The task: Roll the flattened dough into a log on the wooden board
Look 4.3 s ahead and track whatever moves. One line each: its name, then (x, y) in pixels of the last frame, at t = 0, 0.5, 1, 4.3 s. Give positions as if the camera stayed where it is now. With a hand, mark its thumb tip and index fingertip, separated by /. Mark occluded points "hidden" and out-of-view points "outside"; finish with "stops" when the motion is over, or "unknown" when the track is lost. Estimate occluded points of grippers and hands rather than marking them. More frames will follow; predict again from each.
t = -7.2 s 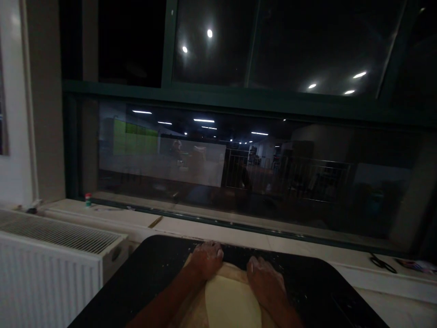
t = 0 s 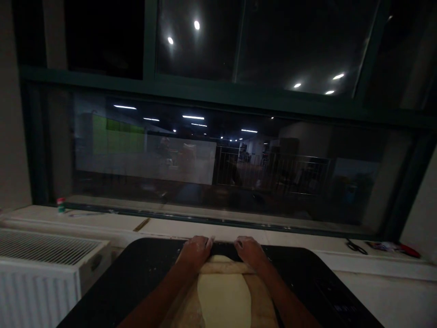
wooden rolling pin: (226, 268) (230, 285) (221, 262) (216, 295)
left hand: (211, 244)/(211, 242) (211, 276)/(213, 259) (201, 259)/(208, 253) (191, 293)/(203, 276)
right hand: (238, 240)/(237, 245) (252, 282)/(245, 269) (240, 246)/(237, 248) unknown

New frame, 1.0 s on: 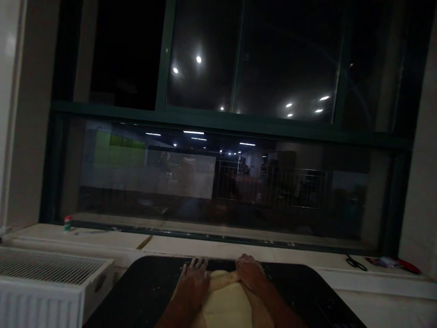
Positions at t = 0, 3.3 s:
wooden rolling pin: (223, 280) (219, 312)
left hand: (203, 277)/(210, 271) (195, 310)/(206, 293)

